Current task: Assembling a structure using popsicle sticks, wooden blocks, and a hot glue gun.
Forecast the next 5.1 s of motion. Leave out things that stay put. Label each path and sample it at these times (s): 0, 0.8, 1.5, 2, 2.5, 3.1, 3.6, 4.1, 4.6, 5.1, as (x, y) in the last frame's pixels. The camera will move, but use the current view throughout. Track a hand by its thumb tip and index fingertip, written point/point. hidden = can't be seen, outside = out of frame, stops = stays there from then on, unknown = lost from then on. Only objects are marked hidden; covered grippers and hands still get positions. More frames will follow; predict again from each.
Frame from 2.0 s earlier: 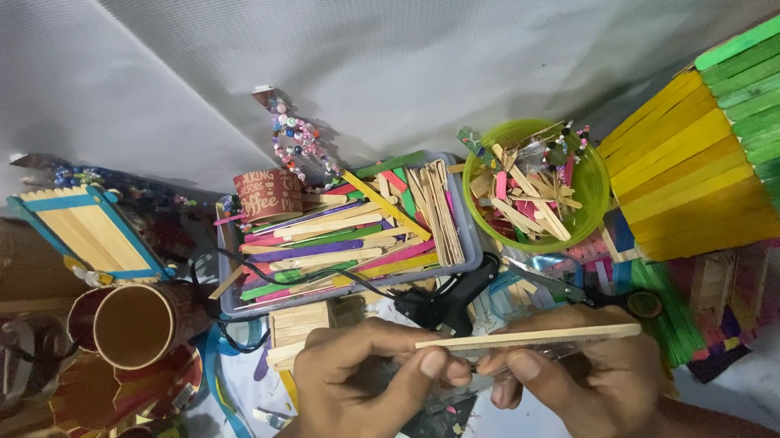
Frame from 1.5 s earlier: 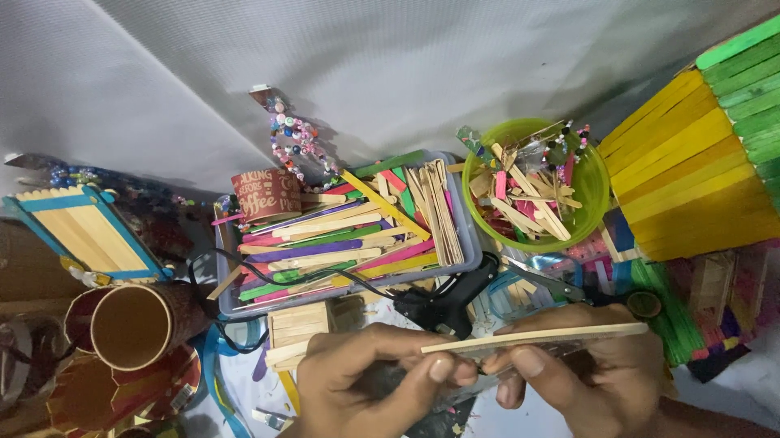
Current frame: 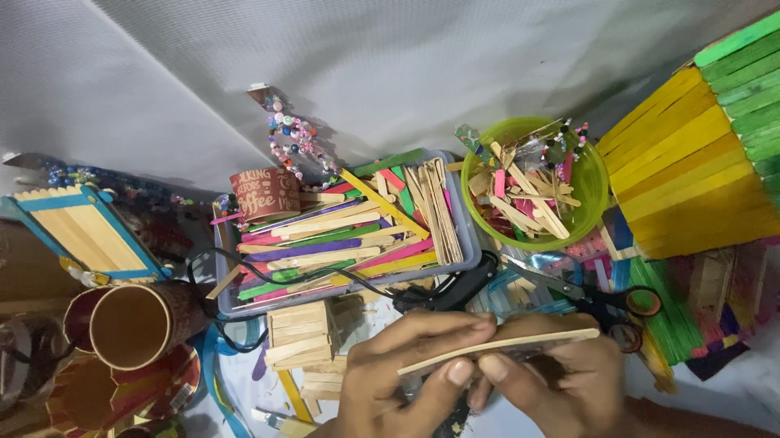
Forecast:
plain wooden popsicle stick: (497, 346) (431, 303) (438, 302) (427, 296) (428, 297) (466, 346) (463, 339) (468, 329) (460, 329) (461, 341)
clear plastic triangle ruler: (477, 370) (429, 330) (434, 329) (424, 325) (424, 325) (466, 368) (468, 361) (468, 352) (464, 349) (466, 360)
black pencil: hidden (458, 359) (458, 359) (431, 375) (641, 371) hidden (645, 407) (687, 341) (605, 359) (606, 373)
left hand: (464, 360)/(484, 330) (404, 316)/(431, 293) (412, 314)/(437, 291) (403, 314)/(430, 291) (399, 315)/(430, 289) (445, 356)/(479, 336) (445, 349)/(478, 336) (439, 342)/(471, 332) (439, 344)/(473, 321) (443, 354)/(473, 330)
right hand: (488, 361)/(471, 375) (645, 342)/(641, 304) (541, 401)/(521, 362) (454, 417)/(460, 398) (689, 361)/(661, 399) (612, 408)/(561, 363) (593, 387)/(568, 360) (662, 341)/(616, 313) (594, 364)/(567, 344) (582, 368)/(560, 352)

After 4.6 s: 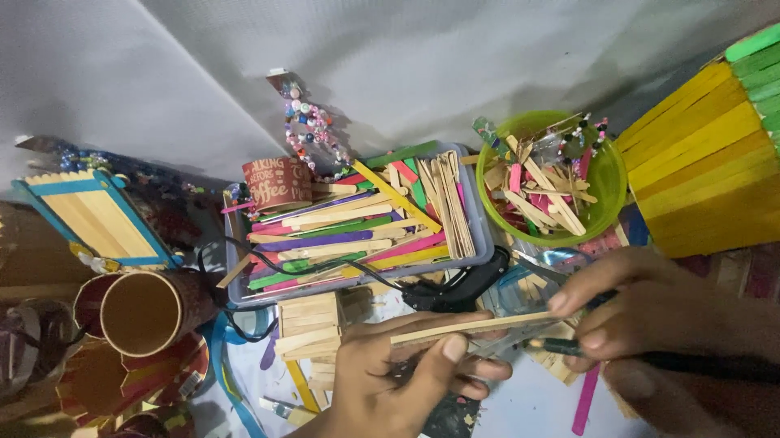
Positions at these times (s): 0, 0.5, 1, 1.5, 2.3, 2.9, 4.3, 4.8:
plain wooden popsicle stick: (478, 325) (480, 337) (481, 340) (481, 340) (482, 338) (482, 337) (480, 331) (479, 331)
clear plastic triangle ruler: (481, 346) (485, 357) (487, 361) (487, 359) (487, 358) (488, 357) stops
black pencil: (670, 363) (667, 377) (656, 384) (640, 373) (637, 363) (639, 363) (652, 365) (670, 362)
left hand: (457, 339)/(489, 317) (464, 349)/(492, 326) (465, 348)/(501, 336) stops
right hand: (622, 364)/(591, 343) (606, 368)/(582, 351) (588, 387)/(562, 365) (564, 385)/(541, 359) (570, 387)/(532, 359) (591, 396)/(535, 362) (564, 368)/(533, 348) (591, 371)/(558, 346)

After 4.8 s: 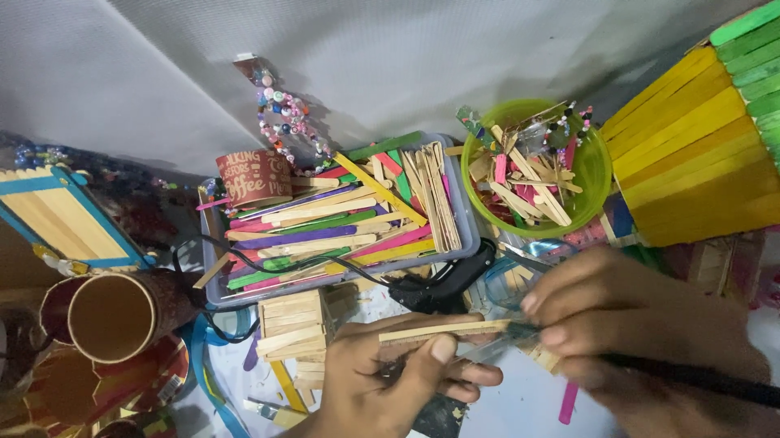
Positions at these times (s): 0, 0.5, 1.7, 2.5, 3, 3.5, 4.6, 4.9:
clear plastic triangle ruler: (470, 348) (474, 346) (471, 353) (471, 366) (480, 365) (483, 368) stops
black pencil: (652, 366) (634, 352) (597, 368) (586, 364) (596, 360) stops
left hand: (447, 340)/(482, 334) (455, 338)/(482, 331) (453, 340)/(427, 327) (460, 347)/(460, 347) (464, 356)/(465, 333) (471, 358)/(473, 342) stops
right hand: (575, 365)/(543, 341) (519, 320)/(513, 308) (491, 339)/(490, 332) (471, 346)/(469, 317) (492, 343)/(486, 319) (495, 348)/(481, 318) (492, 352)/(488, 321) (491, 351)/(488, 321)

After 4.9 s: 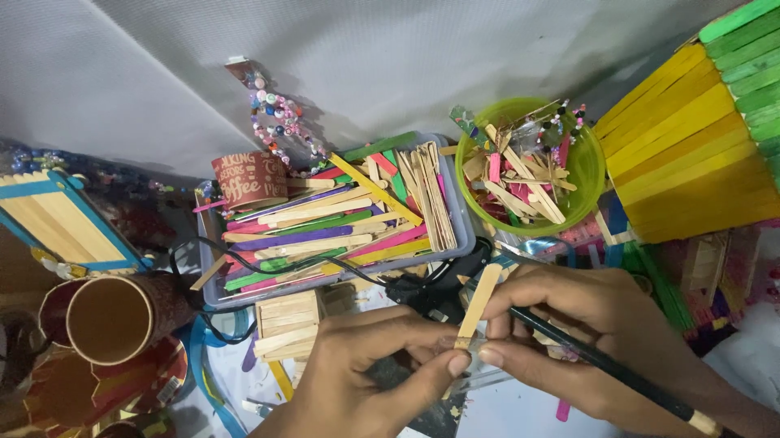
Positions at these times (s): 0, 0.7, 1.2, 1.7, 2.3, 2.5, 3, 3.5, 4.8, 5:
plain wooden popsicle stick: (467, 332) (469, 331) (469, 333) (468, 331) (455, 329) (450, 326) (455, 332) (457, 332) stops
black pencil: (590, 354) (589, 353) (591, 356) (588, 355) (591, 352) (649, 312) (599, 388) (597, 388) (600, 389) (603, 391)
left hand: (465, 356)/(471, 341) (468, 356)/(477, 339) (467, 359)/(475, 339) (469, 359)/(472, 339) (457, 351)/(455, 343) (451, 346)/(450, 340) (456, 356)/(454, 344) (458, 357)/(457, 347) stops
right hand: (484, 349)/(481, 319) (482, 348)/(489, 331) (485, 351)/(487, 331) (483, 353)/(483, 325) (493, 340)/(489, 302) (565, 315)/(532, 300) (503, 362)/(488, 356) (491, 373)/(481, 356) (497, 363)/(484, 357) (506, 361)/(492, 356)

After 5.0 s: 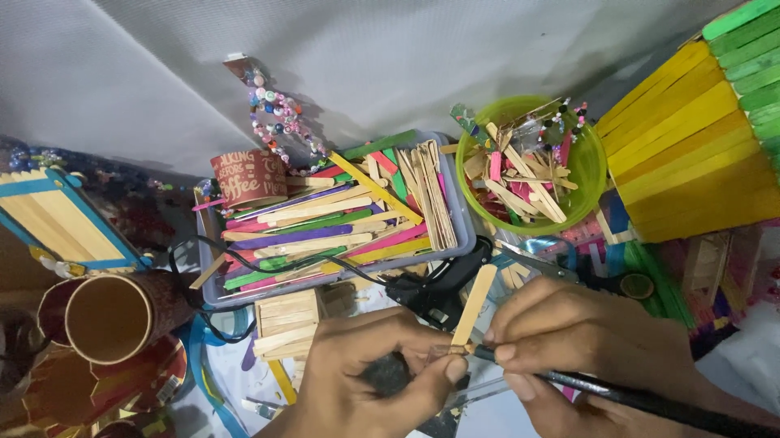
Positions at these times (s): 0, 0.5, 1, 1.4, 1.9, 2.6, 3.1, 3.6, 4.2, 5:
plain wooden popsicle stick: (463, 335) (465, 336) (465, 339) (466, 338) (467, 339) (452, 326) (438, 317) (418, 308) (433, 320) (444, 327)
clear plastic triangle ruler: (480, 377) (480, 379) (479, 380) (480, 379) (481, 380) (475, 362) (494, 345) (470, 383) stops
black pencil: (608, 393) (607, 393) (605, 392) (603, 395) (605, 396) (585, 358) (620, 360) (462, 390) (424, 405) (424, 405)
left hand: (464, 362)/(463, 349) (464, 362)/(462, 350) (462, 365)/(458, 355) (463, 363)/(462, 353) (465, 365)/(463, 354) (456, 349)/(451, 337) (434, 332)/(438, 326) (409, 322)/(422, 305) (408, 338)/(422, 326) (423, 342)/(438, 332)
right hand: (509, 362)/(495, 357) (505, 361)/(493, 361) (513, 366)/(498, 365) (501, 368)/(493, 364) (506, 370)/(495, 365) (505, 362)/(492, 320) (539, 353)/(535, 350) outside/(416, 402) (659, 390)/(635, 329) (600, 327)/(579, 282)

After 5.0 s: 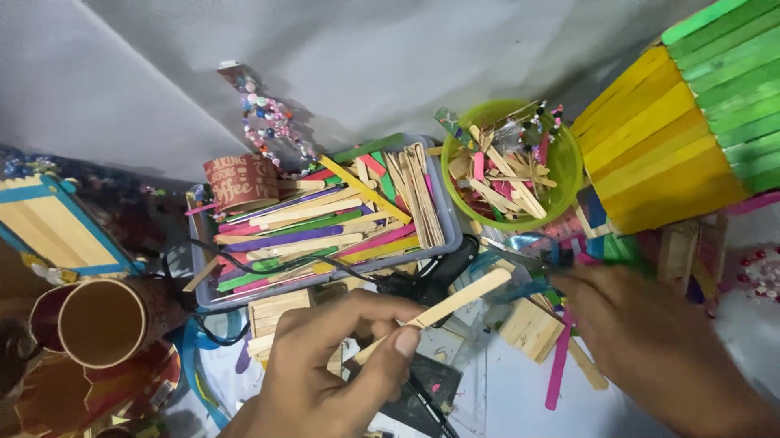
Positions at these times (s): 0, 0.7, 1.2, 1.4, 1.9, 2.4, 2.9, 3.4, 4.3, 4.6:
plain wooden popsicle stick: (430, 316) (421, 310) (407, 294) (416, 299) (419, 311) (437, 316) stops
black-handled scissors: (555, 270) (562, 308) (567, 350) (467, 356) (394, 322) (411, 307) (418, 306) stops
left hand: (410, 330)/(425, 321) (399, 321)/(420, 310) (383, 312)/(404, 287) (390, 321)/(394, 306) (398, 325)/(402, 327) (412, 334)/(417, 329) (416, 334)/(416, 324) stops
right hand: (583, 320)/(563, 277) (612, 326)/(572, 281) (601, 416)/(559, 323) (504, 407)/(469, 312) (473, 413)/(433, 304) (463, 426)/(434, 310) (458, 437)/(433, 312) (465, 429)/(435, 314) (462, 437)/(432, 309) (464, 431)/(440, 318)

